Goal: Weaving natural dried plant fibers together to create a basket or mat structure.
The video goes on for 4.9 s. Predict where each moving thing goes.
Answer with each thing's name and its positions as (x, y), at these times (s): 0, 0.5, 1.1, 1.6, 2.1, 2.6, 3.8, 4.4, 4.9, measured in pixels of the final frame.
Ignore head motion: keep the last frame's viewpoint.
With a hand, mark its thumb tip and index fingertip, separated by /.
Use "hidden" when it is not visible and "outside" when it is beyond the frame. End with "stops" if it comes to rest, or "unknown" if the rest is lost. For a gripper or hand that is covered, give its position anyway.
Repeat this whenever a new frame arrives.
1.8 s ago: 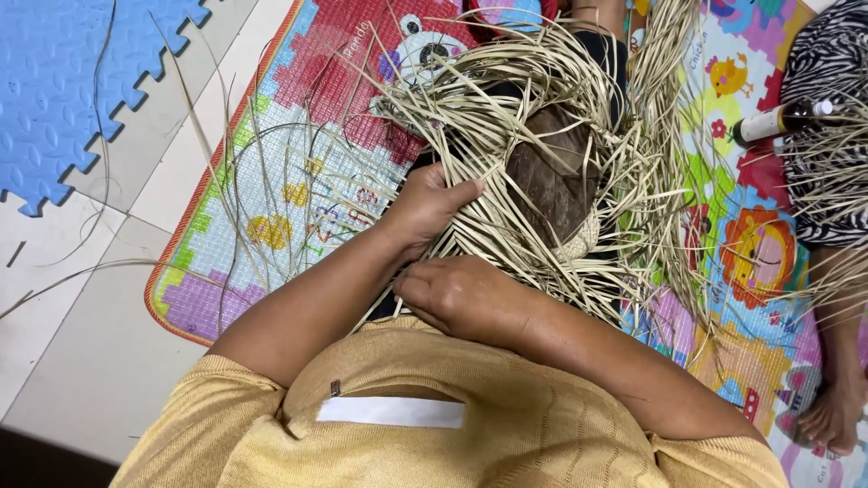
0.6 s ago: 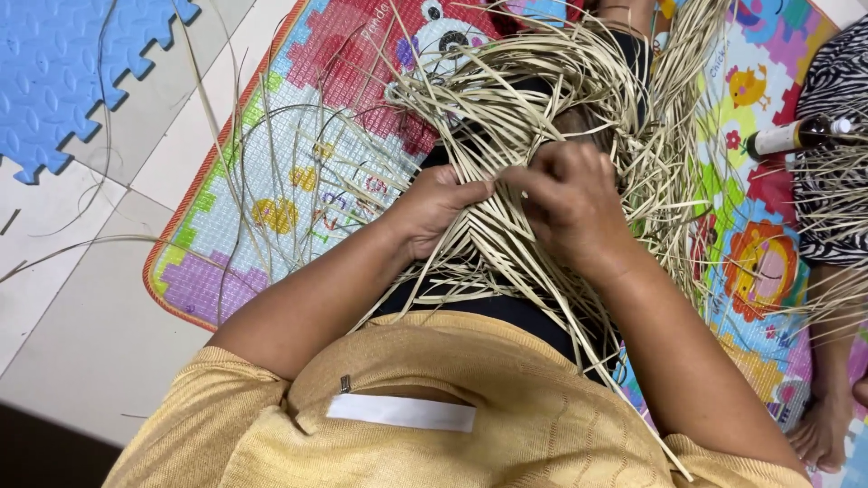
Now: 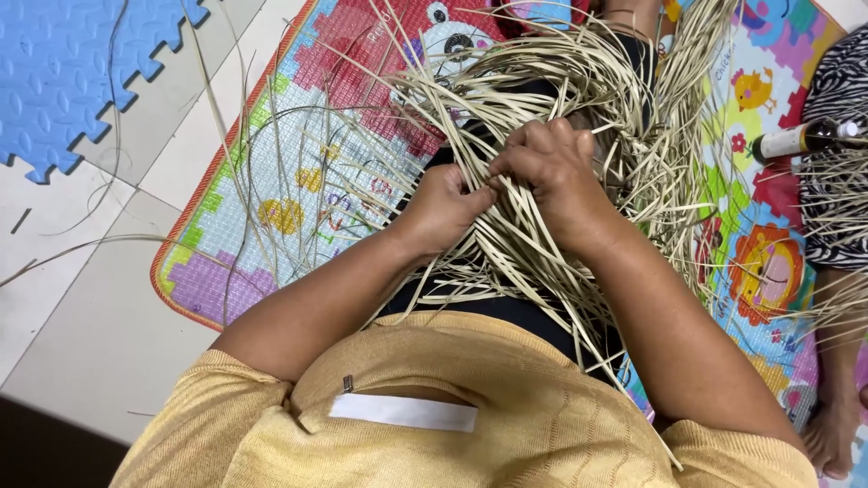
left hand: (485, 194)/(491, 189) (488, 184)/(491, 182) (496, 181)/(498, 177) (488, 182)/(495, 181) (491, 177)/(496, 184) (496, 179)/(500, 183) (489, 193)/(494, 181) (492, 189)/(499, 179) (501, 178)/(507, 169)
right hand: (498, 189)/(499, 180) (505, 207)/(508, 197) (514, 167)/(505, 169) (529, 187)/(531, 188) (520, 176)/(511, 180) (526, 197)/(533, 202) (529, 195)/(522, 194) (532, 163)/(521, 162) (542, 178)/(526, 185)

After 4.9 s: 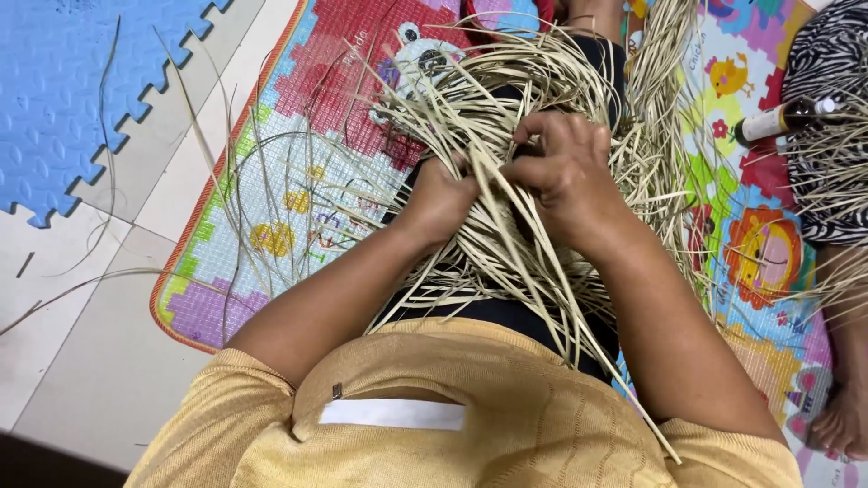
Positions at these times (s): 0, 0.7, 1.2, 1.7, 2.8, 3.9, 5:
left hand: (484, 185)/(490, 176) (493, 179)/(485, 177) (493, 189)/(481, 154) (493, 174)/(488, 160) (490, 181)/(487, 145) (440, 169)/(421, 169) (446, 216)/(453, 217)
right hand: (522, 182)/(507, 190) (500, 169)/(504, 172) (487, 153)/(478, 157) (518, 145)/(513, 147) (521, 194)/(512, 187) (537, 270)/(515, 268) (513, 228)/(510, 181)

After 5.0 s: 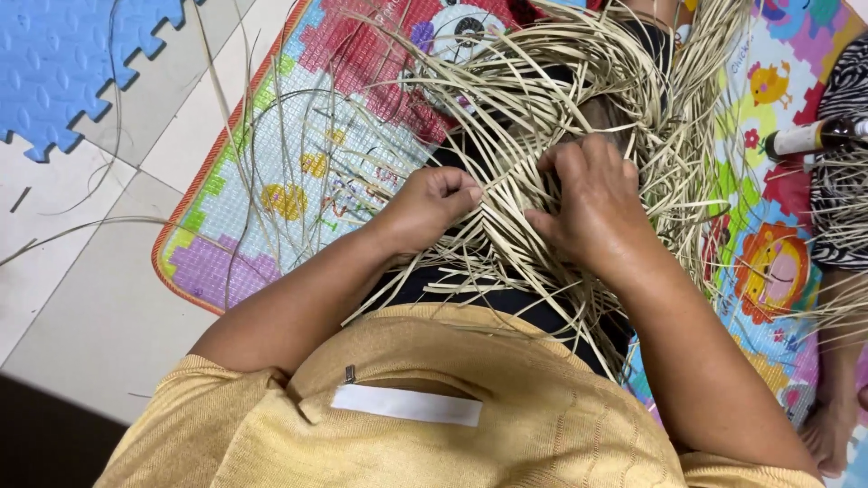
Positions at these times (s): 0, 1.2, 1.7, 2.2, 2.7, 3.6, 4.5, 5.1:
partly woven straw basket on wooden mold: (559, 176) (567, 171) (573, 172) (577, 175) (574, 173) (559, 171) (571, 179) (565, 174)
left hand: (474, 197)/(481, 198) (477, 196)/(480, 196) (484, 187)/(485, 195) (481, 192)/(485, 197) (497, 187)/(494, 187) (495, 179)/(494, 177) (489, 195)/(488, 187) (415, 65)/(433, 88)
right hand: (540, 217)/(545, 167) (472, 196)/(475, 185) (518, 191)/(499, 178) (491, 182)/(491, 186) (514, 186)/(506, 180) (511, 173)/(514, 177) (506, 106)/(511, 109) (512, 264)/(506, 271)

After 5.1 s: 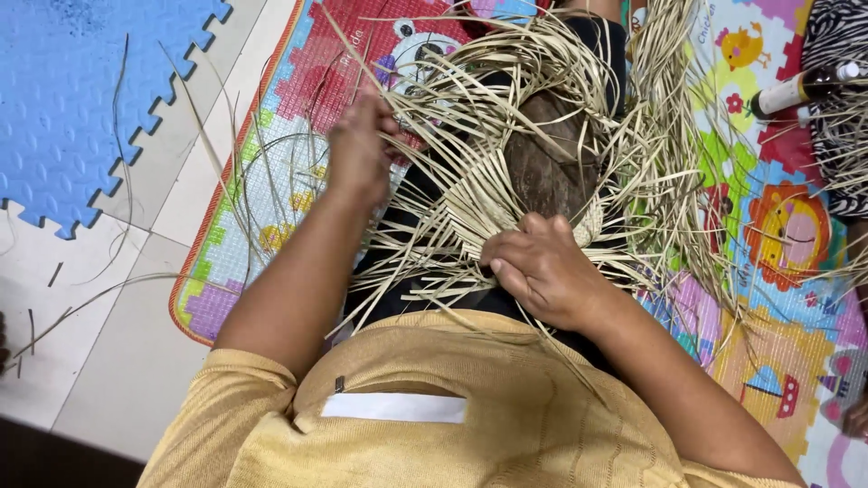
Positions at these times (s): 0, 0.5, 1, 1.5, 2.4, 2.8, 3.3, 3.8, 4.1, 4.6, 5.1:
partly woven straw basket on wooden mold: (534, 168) (531, 161) (542, 152) (551, 157) (521, 152) (530, 145) (538, 142) (530, 146) (533, 162) stops
single dried fiber strip: hidden hidden hidden hidden hidden hidden (611, 286) (669, 287) (663, 279) (513, 239) (587, 240)
left hand: (377, 96)/(399, 113) (483, 156)/(467, 168) (496, 139)/(466, 156) (490, 144)/(464, 159) (441, 134)/(419, 121) (448, 129)/(416, 121) (450, 121)/(428, 139) (431, 146)/(414, 169) (389, 218)/(385, 211) (507, 245)/(508, 230) (459, 265)/(448, 273)
right hand: (497, 263)/(497, 270) (517, 196)/(521, 176) (496, 195)/(491, 184) (456, 253)/(448, 246) (590, 297)/(569, 288) (624, 296)/(620, 296) (611, 293)/(610, 286) (667, 287)/(677, 268) (672, 278)/(670, 267) (514, 247)/(517, 245) (724, 217)/(719, 212)

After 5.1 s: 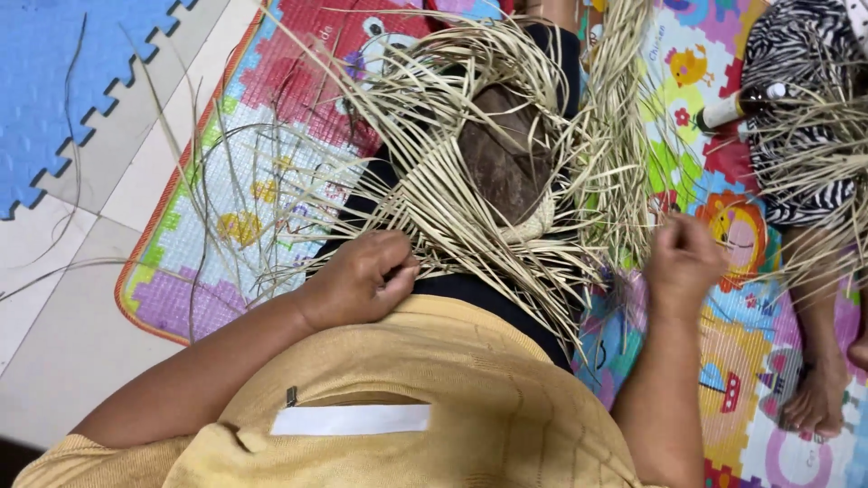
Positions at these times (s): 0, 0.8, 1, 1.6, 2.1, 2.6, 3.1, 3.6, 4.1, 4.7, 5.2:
single dried fiber strip: (542, 244) (674, 153) (662, 131) (661, 138) (748, 192) (432, 202) (403, 180) (391, 195) (367, 214) (364, 216) (372, 210)
left hand: (411, 267)/(400, 275) (542, 188)/(545, 187) (551, 194)/(557, 191) (559, 228)/(559, 236) (457, 245)/(449, 250) (360, 228)/(364, 226) (377, 201)/(384, 198) (361, 214)/(370, 220) (316, 239)/(321, 247) (306, 266)/(311, 270) (273, 277)/(272, 286)
right hand: (675, 225)/(670, 220) (678, 160)/(678, 146) (653, 136)/(655, 126) (667, 145)/(670, 136) (845, 169)/(854, 170) unknown

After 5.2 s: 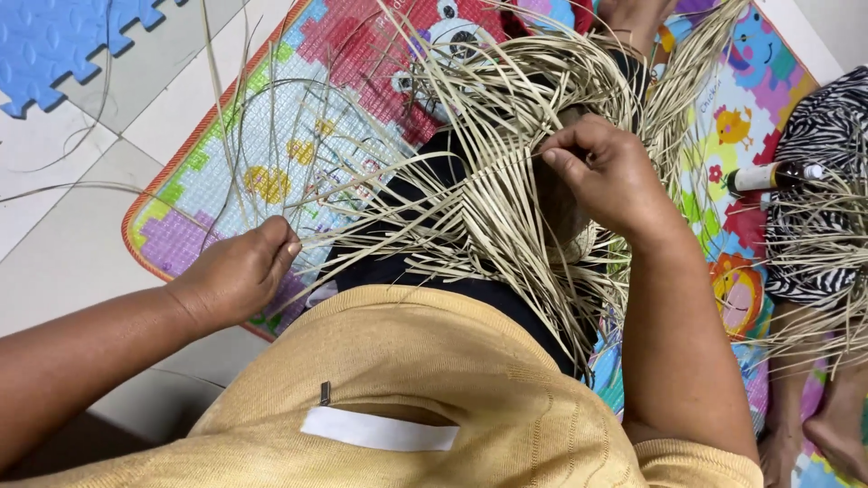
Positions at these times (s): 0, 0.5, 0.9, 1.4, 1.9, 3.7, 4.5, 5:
left hand: (291, 244)/(284, 253) (295, 245)/(289, 252) (298, 246)/(293, 255) (298, 248)/(293, 258) (380, 205)/(379, 177) (506, 153)/(484, 152) (515, 154)/(482, 149) (519, 165)/(490, 176)
right hand: (550, 160)/(546, 155) (553, 172)/(551, 174) (552, 159)/(553, 181) (547, 160)/(548, 162) (526, 144)/(531, 142) (775, 105)/(811, 75) (525, 158)/(522, 155) (522, 142)/(525, 138)

